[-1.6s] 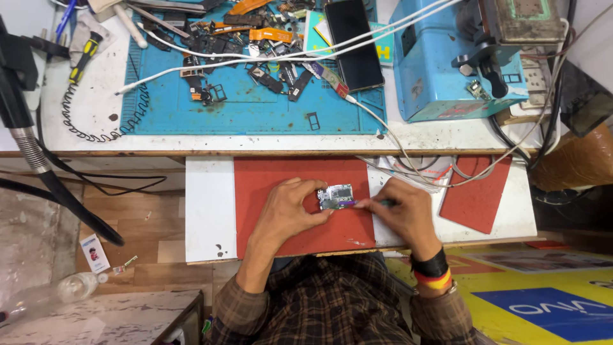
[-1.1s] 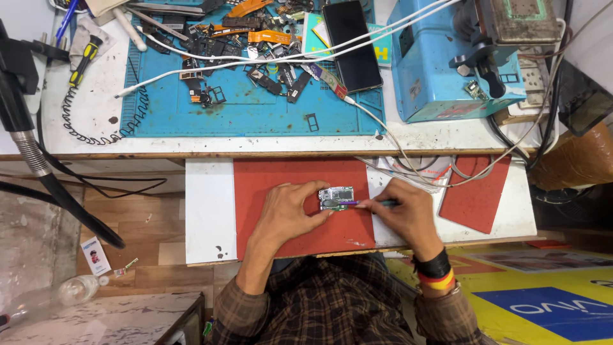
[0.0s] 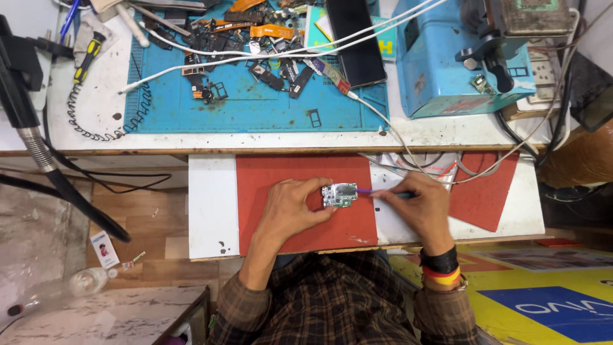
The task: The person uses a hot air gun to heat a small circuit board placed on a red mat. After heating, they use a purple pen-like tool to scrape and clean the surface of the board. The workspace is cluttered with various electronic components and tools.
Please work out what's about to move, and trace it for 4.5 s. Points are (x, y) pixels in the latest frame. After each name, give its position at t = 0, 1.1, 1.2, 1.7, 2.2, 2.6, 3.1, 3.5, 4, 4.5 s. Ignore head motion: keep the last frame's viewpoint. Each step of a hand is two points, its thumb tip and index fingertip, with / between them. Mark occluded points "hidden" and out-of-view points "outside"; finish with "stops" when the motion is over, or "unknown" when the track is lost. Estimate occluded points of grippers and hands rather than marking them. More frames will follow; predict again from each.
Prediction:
purple pen-like brush: (375, 193) (377, 194) (373, 197) (377, 195) (374, 194) (375, 186) (362, 193) (363, 187) (363, 191) (367, 192)
left hand: (330, 210)/(328, 184) (330, 208)/(328, 181) (330, 208)/(326, 182) (329, 208)/(326, 181) (329, 207)/(325, 179) (332, 210)/(326, 181) (330, 210)/(325, 180) (330, 211)/(322, 165) (329, 211)/(321, 175) (328, 211)/(322, 172)
right hand: (377, 193)/(394, 193) (381, 193)/(398, 192) (377, 200)/(392, 198) (379, 196)/(396, 196) (375, 196)/(390, 195) (380, 187)/(395, 187) (363, 197)/(381, 197) (369, 188)/(385, 191) (365, 193)/(384, 196) (367, 196)/(386, 197)

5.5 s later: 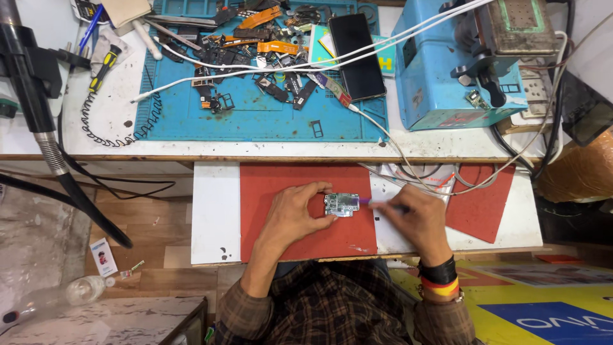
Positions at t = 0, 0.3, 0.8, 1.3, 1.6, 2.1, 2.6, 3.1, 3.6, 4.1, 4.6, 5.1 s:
purple pen-like brush: (374, 203) (364, 211) (371, 202) (365, 216) (375, 207) (378, 204) (376, 205) (368, 211) (363, 215) (364, 204) (362, 203) (364, 209)
right hand: (373, 206)/(393, 208) (365, 215)/(383, 213) (373, 206)/(393, 209) (369, 221)/(388, 218) (377, 209)/(396, 209) (382, 206)/(401, 208) (378, 208)/(398, 209) (370, 216)/(388, 213) (368, 218)/(382, 216) (367, 208)/(386, 210) (364, 207)/(384, 210) (364, 213)/(384, 216)

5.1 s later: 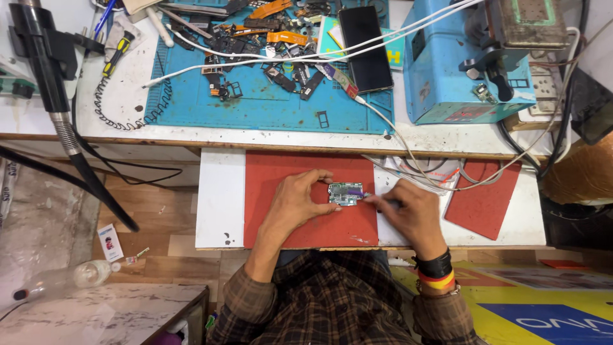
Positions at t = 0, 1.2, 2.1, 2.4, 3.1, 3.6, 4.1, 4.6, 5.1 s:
purple pen-like brush: (369, 196) (377, 200) (381, 191) (376, 202) (368, 202) (371, 196) stops
right hand: (369, 199)/(388, 203) (376, 202)/(394, 204) (384, 193)/(402, 196) (378, 204)/(396, 205) (373, 205)/(389, 203) (370, 199)/(385, 198) (370, 194)/(387, 196) (371, 194)/(389, 194) (369, 198)/(387, 200)

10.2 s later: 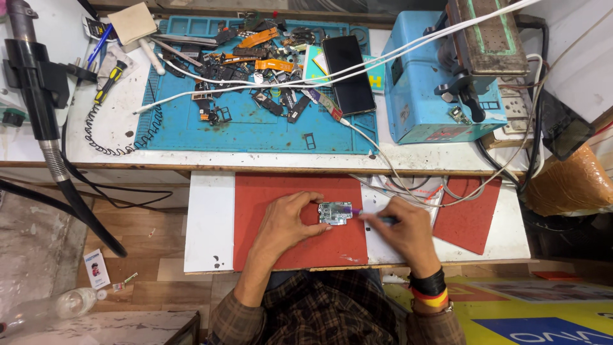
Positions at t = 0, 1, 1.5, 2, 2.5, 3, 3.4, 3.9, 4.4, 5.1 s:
purple pen-like brush: (364, 214) (364, 213) (363, 214) (361, 216) (355, 225) (357, 221) (362, 223) (359, 225) (361, 217) (369, 214)
right hand: (362, 217)/(380, 218) (364, 216)/(381, 217) (365, 219)/(383, 219) (359, 222)/(379, 222) (353, 229)/(370, 229) (356, 227)/(372, 225) (361, 228)/(377, 226) (358, 231)/(374, 227) (360, 221)/(377, 223) (368, 216)/(385, 218)

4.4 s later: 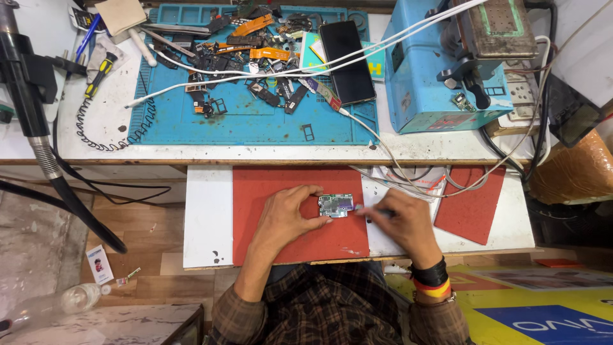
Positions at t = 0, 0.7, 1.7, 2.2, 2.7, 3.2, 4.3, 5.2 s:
right hand: (361, 212)/(378, 214) (368, 207)/(386, 209) (358, 212)/(375, 212) (358, 216)/(378, 215) (359, 216)/(379, 214) (359, 216)/(378, 215) (369, 204)/(386, 204) (369, 204)/(386, 204)

